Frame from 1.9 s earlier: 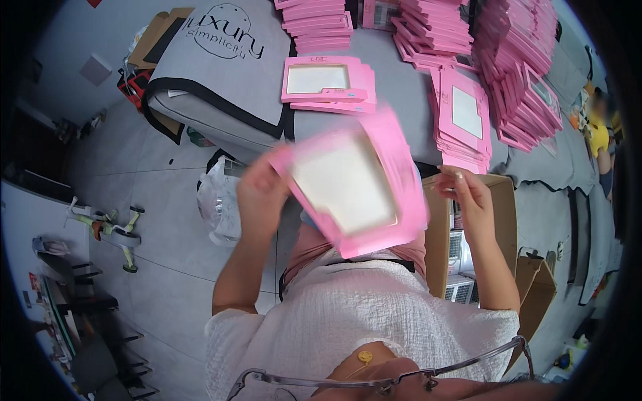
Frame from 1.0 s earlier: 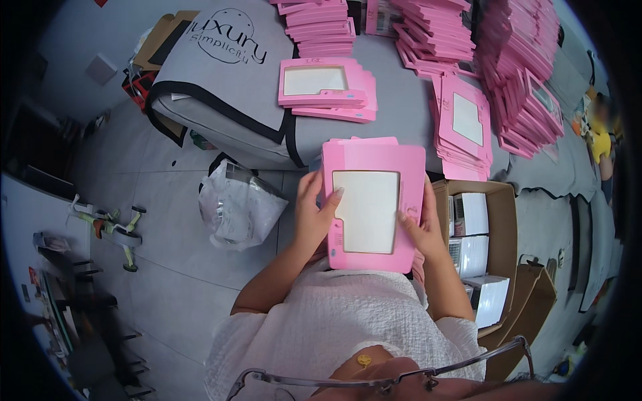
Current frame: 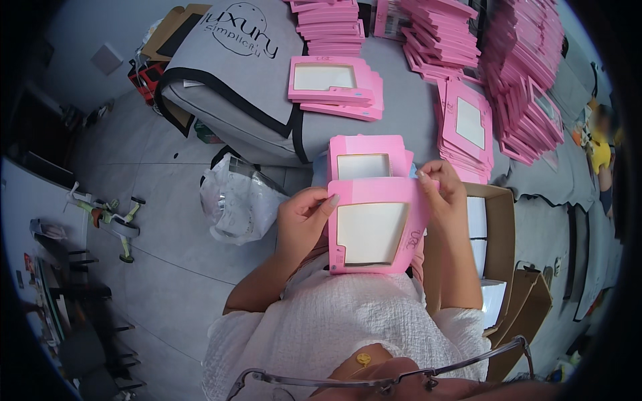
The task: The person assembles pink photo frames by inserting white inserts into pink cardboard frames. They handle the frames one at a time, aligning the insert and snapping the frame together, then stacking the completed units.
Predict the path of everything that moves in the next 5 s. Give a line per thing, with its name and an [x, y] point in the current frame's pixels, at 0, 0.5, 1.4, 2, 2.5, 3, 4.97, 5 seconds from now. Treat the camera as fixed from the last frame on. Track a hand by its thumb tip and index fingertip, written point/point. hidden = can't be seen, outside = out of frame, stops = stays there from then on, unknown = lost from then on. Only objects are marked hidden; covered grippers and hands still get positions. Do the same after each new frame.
pink cardboard window frame: [374, 230] [370, 243] [383, 243] [376, 243] [382, 245] [382, 260] [368, 249] [369, 248]
left hand: [335, 201]/[334, 200] [356, 228]/[350, 200] [378, 243]/[373, 205] [368, 242]/[343, 232] [369, 241]/[350, 231] [380, 250]/[363, 232] [343, 248]/[347, 230] [343, 247]/[346, 229]
right hand: [418, 180]/[419, 172] [375, 191]/[363, 163] [401, 205]/[389, 196] [420, 239]/[418, 209] [415, 243]/[413, 216] [403, 253]/[387, 233] [408, 242]/[407, 234] [416, 241]/[415, 235]

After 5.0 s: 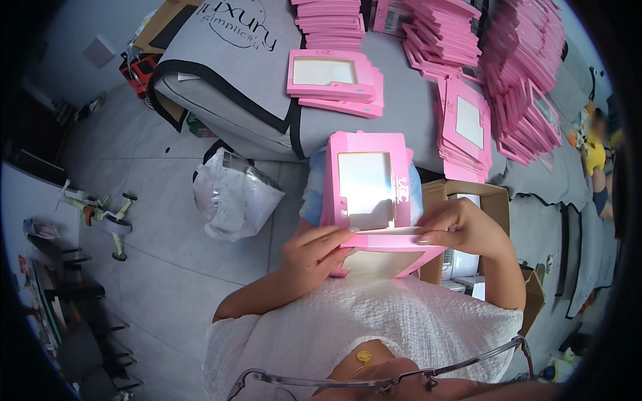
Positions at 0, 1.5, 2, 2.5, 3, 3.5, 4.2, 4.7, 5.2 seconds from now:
pink cardboard window frame: [384, 257] [332, 67] stops
pink cardboard window frame: [367, 185] [387, 193] [381, 211] [380, 224] [385, 230] [379, 232] [381, 239] [379, 244] [381, 247]
left hand: [347, 249]/[351, 232] [310, 109]/[297, 90] [346, 189]/[338, 158] [346, 202]/[348, 189] [358, 210]/[358, 186] [355, 216]/[357, 191] [361, 222]/[359, 216] [356, 237]/[353, 217] [352, 237]/[357, 221]
right hand: [421, 244]/[419, 238] [415, 195]/[425, 174] [420, 194]/[429, 168] [421, 192]/[424, 180] [393, 182]/[379, 165] [396, 206]/[394, 183] [382, 233]/[377, 208] [383, 231]/[379, 217] [394, 233]/[397, 226]

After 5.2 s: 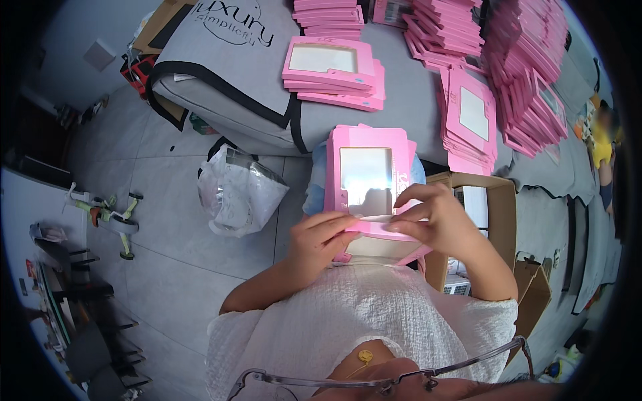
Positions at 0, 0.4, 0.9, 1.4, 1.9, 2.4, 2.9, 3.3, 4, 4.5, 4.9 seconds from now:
pink cardboard window frame: [379, 245] [385, 241] [341, 75] [322, 59] stops
pink cardboard window frame: [368, 178] [368, 178] [368, 178] [384, 188] [380, 203] [382, 223] [382, 236] [381, 240] [386, 246] [381, 245] [385, 254]
left hand: [353, 233]/[356, 217] [350, 231]/[354, 213] [288, 91]/[278, 86] [292, 86]/[268, 78] [347, 169]/[337, 143] [341, 180]/[340, 173] [353, 207]/[349, 190] [362, 222]/[364, 193] [362, 225]/[362, 215] [354, 230]/[353, 210] [354, 238]/[357, 210]
right hand: [394, 229]/[398, 221] [433, 225]/[430, 205] [421, 184]/[427, 168] [404, 182]/[410, 178] [408, 194]/[428, 159] [429, 170]/[423, 171] [382, 177]/[372, 164] [385, 190]/[371, 178] [409, 227]/[408, 212] [384, 228]/[376, 204] [383, 230]/[382, 219]

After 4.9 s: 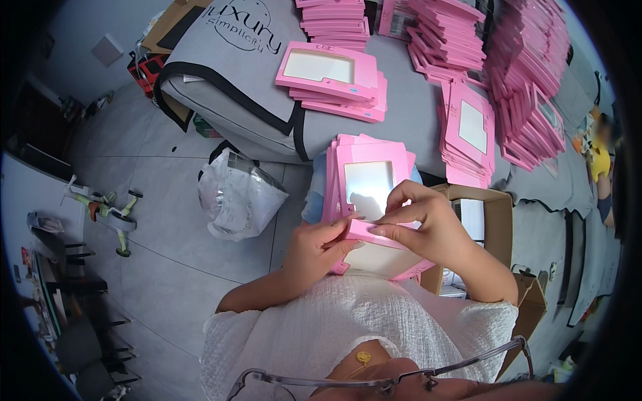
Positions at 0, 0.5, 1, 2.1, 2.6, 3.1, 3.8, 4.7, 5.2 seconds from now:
pink cardboard window frame: [381, 256] [380, 258] [381, 254] [322, 61] stops
pink cardboard window frame: [370, 185] [370, 185] [370, 185] [375, 204] [373, 213] [377, 227] [375, 241] [376, 242] [376, 249]
left hand: [351, 243]/[355, 216] [352, 246]/[357, 225] [349, 246]/[358, 225] [336, 173]/[321, 151] [339, 192]/[330, 168] [348, 198]/[343, 198] [359, 245]/[364, 210] [361, 242]/[355, 219] [357, 247]/[343, 235]
right hand: [380, 235]/[379, 225] [398, 240]/[403, 234] [428, 229]/[424, 201] [403, 204]/[421, 166] [410, 202]/[424, 172] [420, 180]/[417, 174] [386, 209]/[377, 195] [402, 229]/[403, 204] [415, 250]/[416, 233]

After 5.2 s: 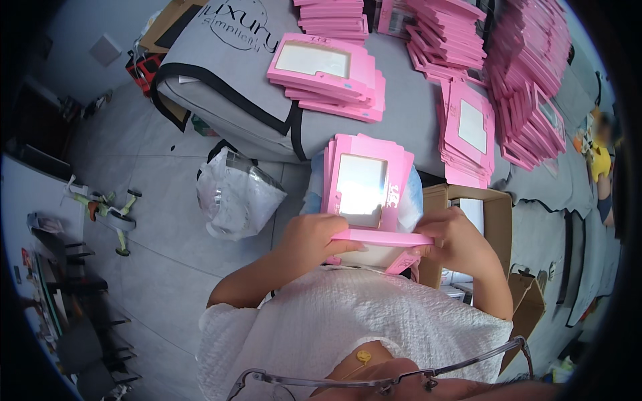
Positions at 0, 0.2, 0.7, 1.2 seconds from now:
left hand: [353, 248]/[340, 236] [365, 237]/[360, 222] [347, 239]/[349, 219] [351, 245]/[352, 229]
right hand: [413, 252]/[413, 234] [386, 240]/[380, 216] [373, 237]/[375, 225] [384, 244]/[385, 234]

